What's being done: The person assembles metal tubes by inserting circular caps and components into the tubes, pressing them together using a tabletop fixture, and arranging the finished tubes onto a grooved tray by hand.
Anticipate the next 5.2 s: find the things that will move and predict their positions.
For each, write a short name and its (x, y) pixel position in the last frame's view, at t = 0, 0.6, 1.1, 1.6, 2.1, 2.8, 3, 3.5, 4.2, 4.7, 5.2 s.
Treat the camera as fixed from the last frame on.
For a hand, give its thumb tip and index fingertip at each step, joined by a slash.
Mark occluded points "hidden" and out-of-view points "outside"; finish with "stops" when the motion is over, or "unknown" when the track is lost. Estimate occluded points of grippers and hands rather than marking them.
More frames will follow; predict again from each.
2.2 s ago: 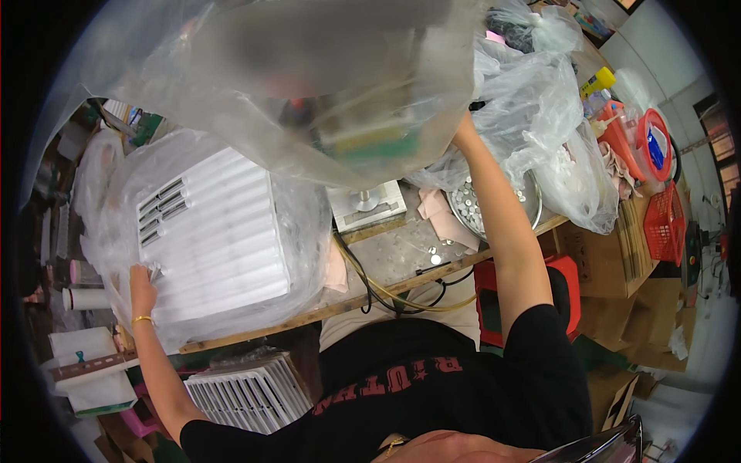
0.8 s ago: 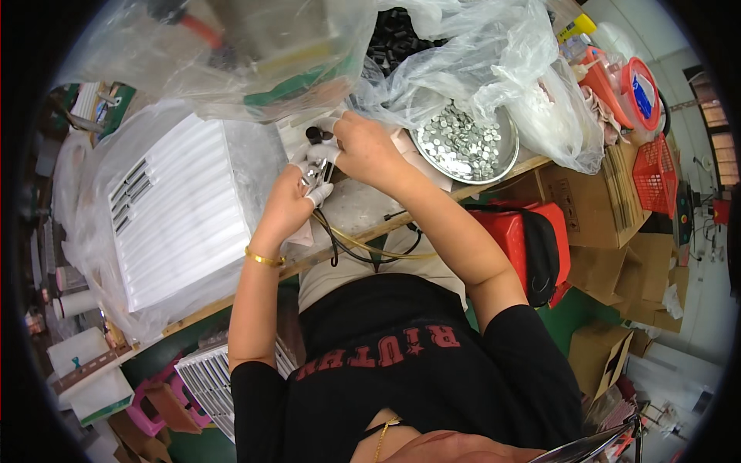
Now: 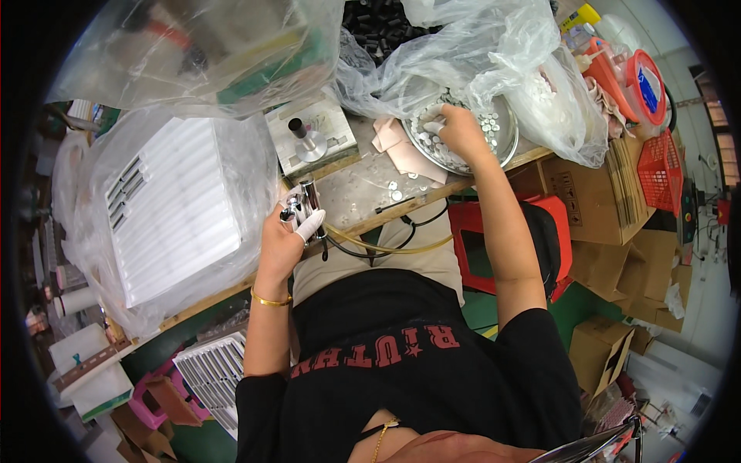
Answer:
bunch of shiny metal tubes: (302, 208) (311, 209) (316, 202) (297, 209) (294, 194) (314, 158) (318, 162) (320, 163) (283, 148) (287, 146) (279, 194)
shiny metal tube: hidden hidden hidden hidden hidden (379, 94) (351, 111) (315, 127) hidden hidden hidden
left hand: (321, 216)/(310, 191) (329, 215)/(318, 190) (334, 206)/(326, 186) (313, 206)/(310, 190) (297, 182)/(299, 169) (311, 163)/(302, 157) (311, 164)/(306, 158) (320, 168)/(312, 160) (301, 139)/(285, 125) (307, 137)/(286, 119) (305, 187)/(283, 170)
right hand: (430, 128)/(427, 122) (434, 135)/(431, 128) (322, 123)/(316, 112) (309, 128)/(306, 119) (322, 149)/(311, 128) (351, 125)/(354, 98) (329, 135)/(333, 111) (320, 147)/(317, 125) (314, 139)/(315, 120) (389, 40)/(392, 37) (380, 78)/(379, 61)

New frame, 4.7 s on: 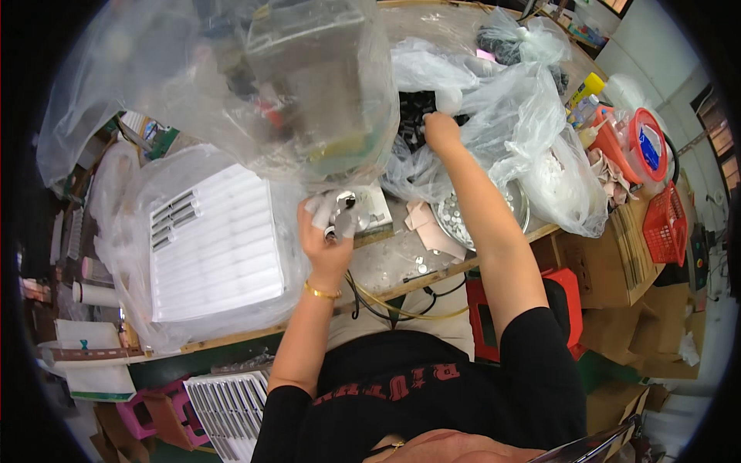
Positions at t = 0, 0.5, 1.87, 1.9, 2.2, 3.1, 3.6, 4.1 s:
bunch of shiny metal tubes: (338, 216) (324, 255) (329, 266) (328, 267) (329, 265) (338, 266) (328, 266) (329, 250)
black plastic insert: hidden (415, 156) (349, 202) stops
left hand: (354, 211)/(340, 194) (346, 252)/(330, 235) (352, 266)/(341, 252) (352, 266)/(341, 252) (351, 265)/(340, 252) (359, 267)/(348, 256) (349, 266)/(340, 253) (319, 237)/(329, 222)
right hand: (421, 126)/(424, 122) (414, 164)/(413, 148) (457, 216)/(462, 209) (457, 216)/(461, 209) (459, 213)/(460, 206) (423, 203)/(421, 197) (357, 192)/(354, 188) (351, 243)/(353, 233)

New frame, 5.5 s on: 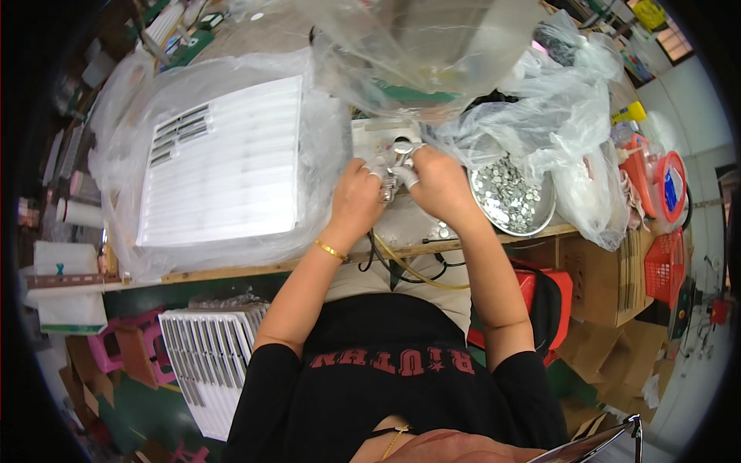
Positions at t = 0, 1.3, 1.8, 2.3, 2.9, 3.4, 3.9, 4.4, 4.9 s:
bunch of shiny metal tubes: (386, 183) (361, 177) (358, 193) (350, 205) (353, 207) (349, 216) (355, 216) (361, 214) (359, 205)
black plastic insert: hidden hidden hidden (456, 121) (415, 142) (396, 148) stops
left hand: (378, 190)/(379, 179) (397, 160)/(383, 138) (375, 188)/(367, 171) (365, 198)/(357, 182) (369, 205)/(361, 191) (361, 206)/(354, 191) (365, 205)/(361, 191) (369, 203)/(365, 191) (373, 193)/(368, 180)
right hand: (399, 168)/(413, 163) (433, 130)/(433, 120) (446, 103)/(453, 101) (450, 133)/(454, 115) (402, 150)/(408, 136) (421, 156)/(422, 137) (486, 193)/(482, 179) (488, 192)/(485, 184) (479, 179)/(469, 163)

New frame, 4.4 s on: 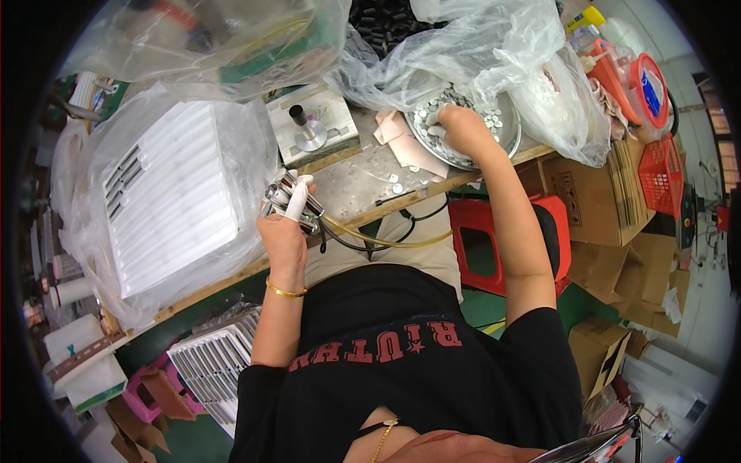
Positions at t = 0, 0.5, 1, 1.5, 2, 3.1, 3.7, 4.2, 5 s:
bunch of shiny metal tubes: (294, 201) (286, 195) (278, 209) (281, 201) (276, 172) (320, 156) (318, 156) (301, 155) (296, 148)
shiny metal tube: hidden hidden hidden hidden (290, 202) (322, 98) (311, 103) (366, 107) (327, 95)
left hand: (297, 188)/(291, 176) (297, 176)/(291, 164) (277, 187)/(281, 174) (266, 183)/(280, 166) (248, 172)/(276, 153) (316, 164)/(310, 164) (315, 163)/(310, 161) (297, 158)/(291, 139) (302, 146)/(287, 122)
right hand: (436, 130)/(431, 123) (415, 121)/(397, 107) (307, 108)/(297, 96) (309, 123)/(295, 111) (305, 206)/(294, 186) (316, 126)/(319, 107) (316, 131)/(314, 103) (349, 137)/(355, 114) (316, 119)/(319, 95)

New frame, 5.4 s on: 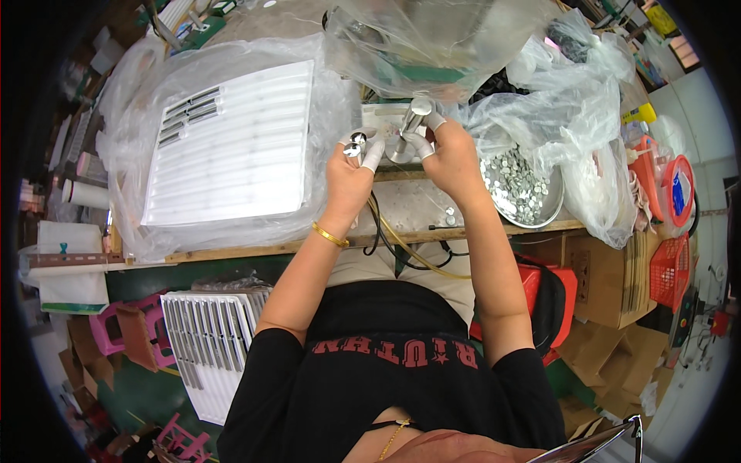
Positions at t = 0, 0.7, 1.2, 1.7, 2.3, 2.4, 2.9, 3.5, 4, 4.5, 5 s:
bunch of shiny metal tubes: (357, 146) (356, 143) (422, 119) (179, 344) (192, 423) (193, 422) (175, 392) (175, 392) (175, 392) hidden hidden
bunch of shiny metal tubes: (204, 105) (204, 105) (204, 105) (204, 105) (204, 105) (204, 105) (204, 105) (212, 107) (220, 108) (205, 121) (202, 118)
left hand: (382, 143)/(375, 131) (378, 137)/(374, 122) (425, 132)/(415, 116) (219, 303)/(202, 291) (217, 379)/(208, 375) (213, 382)/(205, 381) (194, 369)/(184, 371) (224, 121)/(218, 93) (219, 121)/(219, 102) (194, 132)/(194, 127) (205, 123)/(199, 119)
right hand: (411, 139)/(418, 123) (414, 134)/(415, 115) (411, 145)/(418, 120) (424, 137)/(433, 114) (425, 153)/(426, 136) (424, 155)/(424, 138) (425, 182)/(429, 162) (401, 214)/(401, 195) (398, 212)/(398, 195) (390, 215)/(390, 193) (484, 86)/(486, 83)

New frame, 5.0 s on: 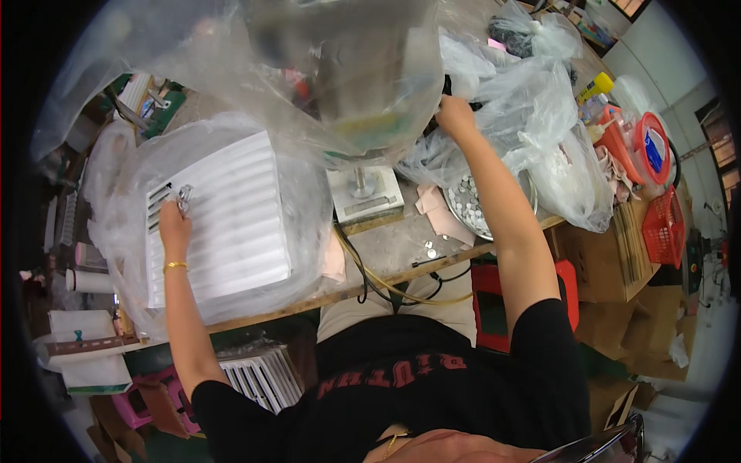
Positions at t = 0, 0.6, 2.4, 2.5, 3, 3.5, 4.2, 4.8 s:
bunch of shiny metal tubes: (184, 199) (337, 216) (346, 233) (345, 237) (336, 255) (347, 253) stops
left hand: (188, 203)/(182, 201) (351, 223)/(338, 200) (362, 238)/(348, 215) (360, 240)/(348, 224) (344, 243)/(341, 234) (354, 242)/(350, 231) stops
right hand: (437, 111)/(437, 106) (429, 120)/(426, 118) (377, 180)/(376, 164) (370, 182)/(370, 169) (466, 181)/(468, 176) (457, 190)/(462, 186) (461, 194)/(470, 192) (454, 190)/(456, 183)

